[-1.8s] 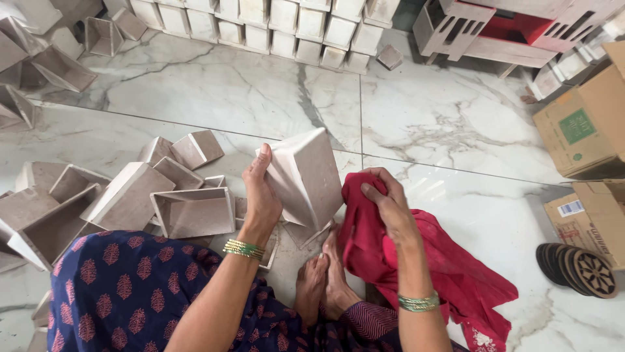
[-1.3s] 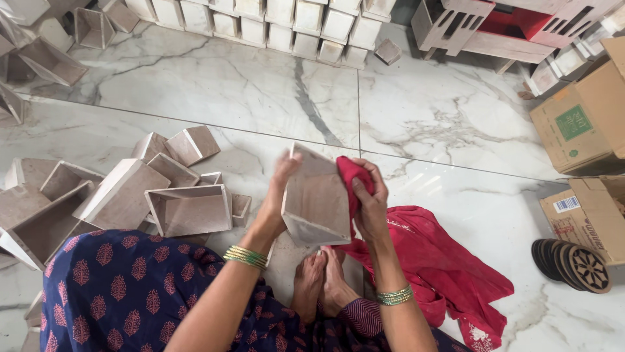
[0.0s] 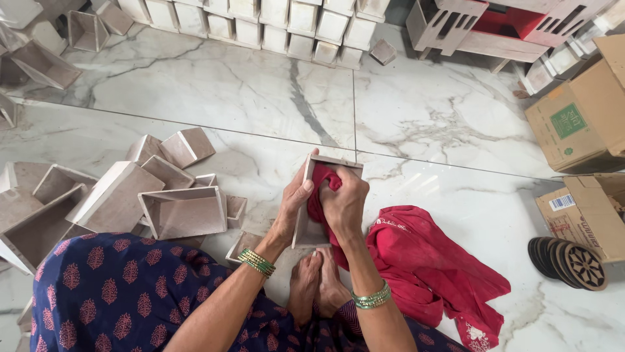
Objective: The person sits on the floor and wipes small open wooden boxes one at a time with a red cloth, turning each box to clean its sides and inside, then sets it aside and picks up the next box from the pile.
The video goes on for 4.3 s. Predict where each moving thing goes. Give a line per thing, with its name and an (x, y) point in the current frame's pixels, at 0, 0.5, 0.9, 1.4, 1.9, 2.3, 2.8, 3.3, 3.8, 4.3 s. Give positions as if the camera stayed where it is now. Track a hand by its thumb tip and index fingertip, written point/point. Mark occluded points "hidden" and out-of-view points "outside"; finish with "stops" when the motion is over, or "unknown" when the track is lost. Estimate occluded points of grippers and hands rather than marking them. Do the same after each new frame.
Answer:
small open wooden box: (322, 198) (321, 194) (316, 178) (316, 197) (318, 187) (319, 198) (309, 174) (312, 180) (314, 186) (315, 176)
red cloth: (324, 191) (358, 190) (311, 214) (318, 207) (308, 197) (320, 193) (310, 210) (309, 232) (319, 210) (312, 217)
left hand: (311, 182)/(316, 151) (304, 171)/(311, 149) (308, 170)/(297, 142) (309, 175)/(317, 158) (292, 164)/(314, 169) (303, 177)/(314, 168) (303, 166)/(292, 138) (304, 182)/(295, 140) (322, 183)/(311, 147) (313, 177)/(303, 141)
right hand: (324, 181)/(326, 169) (365, 176)/(369, 158) (313, 214)/(301, 203) (310, 191)/(314, 181) (304, 197)/(311, 179) (316, 182)/(321, 173) (316, 199)/(316, 185) (308, 221)/(295, 208) (324, 193)/(321, 176) (317, 206)/(306, 188)

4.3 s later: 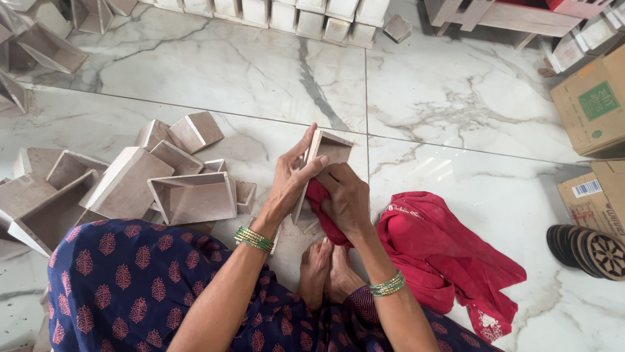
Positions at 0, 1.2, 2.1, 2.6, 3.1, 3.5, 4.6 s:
small open wooden box: (325, 161) (312, 157) (342, 122) (286, 142) (278, 142) (322, 157) (327, 178)
red cloth: (322, 203) (313, 201) (345, 200) (341, 197) (321, 225) (315, 208) (327, 193)
left hand: (324, 162)/(313, 125) (307, 156)/(297, 119) (309, 157)/(303, 128) (273, 134)/(265, 120) (254, 137)/(262, 122) (306, 155)/(309, 140) (325, 163)/(322, 154)
right hand: (327, 192)/(316, 174) (311, 197)/(302, 187) (352, 168)/(349, 163) (339, 175)/(340, 167) (314, 205)/(308, 198) (308, 184)/(310, 172) (334, 184)/(329, 167)

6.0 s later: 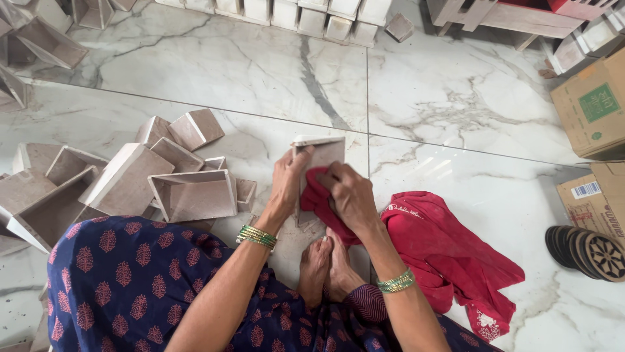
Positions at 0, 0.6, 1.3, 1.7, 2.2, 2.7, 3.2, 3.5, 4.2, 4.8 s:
small open wooden box: (317, 161) (321, 149) (354, 161) (342, 164) (347, 164) (339, 166) (325, 166) (306, 139) (318, 136) (323, 175)
red cloth: (317, 198) (317, 206) (333, 212) (343, 194) (331, 215) (332, 210) (339, 188) (317, 208) (314, 207) (344, 176)
left hand: (308, 150)/(314, 152) (316, 152)/(282, 129) (331, 171)/(331, 152) (333, 174)/(332, 156) (321, 167)/(325, 155) (325, 166)/(324, 152) (313, 160)/(312, 148) (270, 136)/(285, 139) (288, 142)/(302, 140) (322, 173)/(329, 156)
right hand: (329, 180)/(318, 175) (312, 200)/(314, 184) (326, 184)/(324, 170) (359, 169)/(358, 152) (328, 194)/(319, 182) (337, 176)/(328, 162) (348, 173)/(344, 152) (323, 187)/(316, 175) (321, 191)/(312, 187) (356, 164)/(353, 140)

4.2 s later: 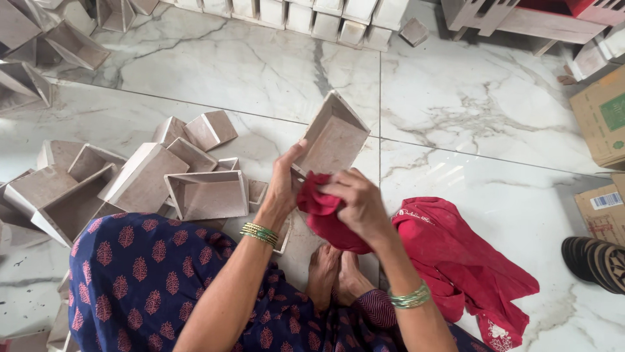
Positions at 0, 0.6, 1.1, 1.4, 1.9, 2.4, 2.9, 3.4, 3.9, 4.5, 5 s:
small open wooden box: (330, 139) (335, 179) (344, 166) (340, 189) (324, 183) (327, 173) (330, 171) (349, 125) (308, 144) (316, 157) (329, 187)
red cloth: (324, 210) (355, 180) (372, 186) (363, 186) (337, 191) (352, 188) (361, 187) (362, 177) (351, 201) (377, 188) (357, 167)
left hand: (300, 145)/(314, 143) (333, 176)/(341, 159) (332, 176)/(331, 147) (337, 201)/(337, 154) (344, 190)/(328, 147) (337, 185)/(323, 146) (329, 180)/(322, 143) (316, 157)/(308, 162) (310, 156)/(310, 142) (271, 141)/(277, 139) (303, 161)/(303, 185)
right hand: (332, 194)/(323, 190) (367, 168)/(365, 144) (385, 162)/(397, 151) (383, 177)/(376, 155) (342, 164)/(335, 147) (368, 154)/(361, 134) (388, 159)/(383, 142) (374, 166)/(385, 156) (354, 179)/(357, 163) (398, 149)/(409, 133) (372, 151)/(375, 132)

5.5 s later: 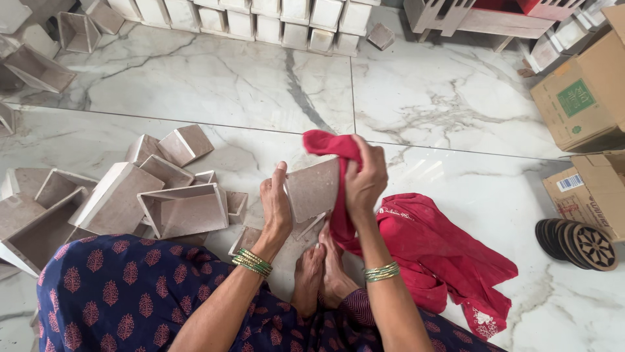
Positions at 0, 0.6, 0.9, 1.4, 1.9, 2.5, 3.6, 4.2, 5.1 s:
small open wooden box: (312, 190) (317, 188) (322, 191) (309, 204) (306, 203) (308, 198) (287, 185) (285, 186) (291, 191)
red cloth: (339, 171) (356, 189) (357, 219) (318, 172) (347, 169) (356, 176) (308, 179) (296, 181) (310, 171)
left hand: (280, 165)/(279, 192) (276, 159)/(276, 183) (272, 161)/(295, 177) (296, 166)/(299, 182) (285, 162)/(281, 188) (257, 157)/(286, 160) (251, 152)/(276, 159) (250, 150)/(278, 159) (273, 161)/(289, 176)
right hand: (358, 153)/(356, 131) (374, 158)/(373, 137) (366, 159)/(355, 159) (329, 171)/(325, 161) (377, 161)/(370, 143) (383, 156)/(376, 148) (300, 202)/(297, 188) (294, 209)/(289, 198) (303, 188)/(294, 178)

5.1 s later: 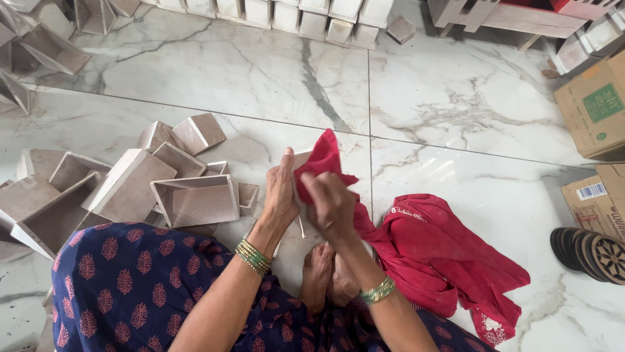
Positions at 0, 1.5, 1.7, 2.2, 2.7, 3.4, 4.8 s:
small open wooden box: (303, 186) (318, 200) (314, 194) (325, 190) (327, 190) (315, 170) (308, 164)
red cloth: (323, 166) (338, 169) (330, 175) (338, 175) (343, 169) (327, 179) (350, 192)
left hand: (286, 154)/(301, 170) (304, 164)/(313, 181) (296, 162)/(310, 173) (310, 157)/(314, 181) (312, 162)/(316, 185) (292, 162)/(307, 172) (262, 148)/(276, 144)
right hand: (316, 184)/(307, 173) (329, 175)/(327, 160) (320, 188)/(318, 175) (340, 181)/(339, 162) (342, 167)/(345, 153) (315, 196)/(312, 177) (360, 168)/(365, 157)

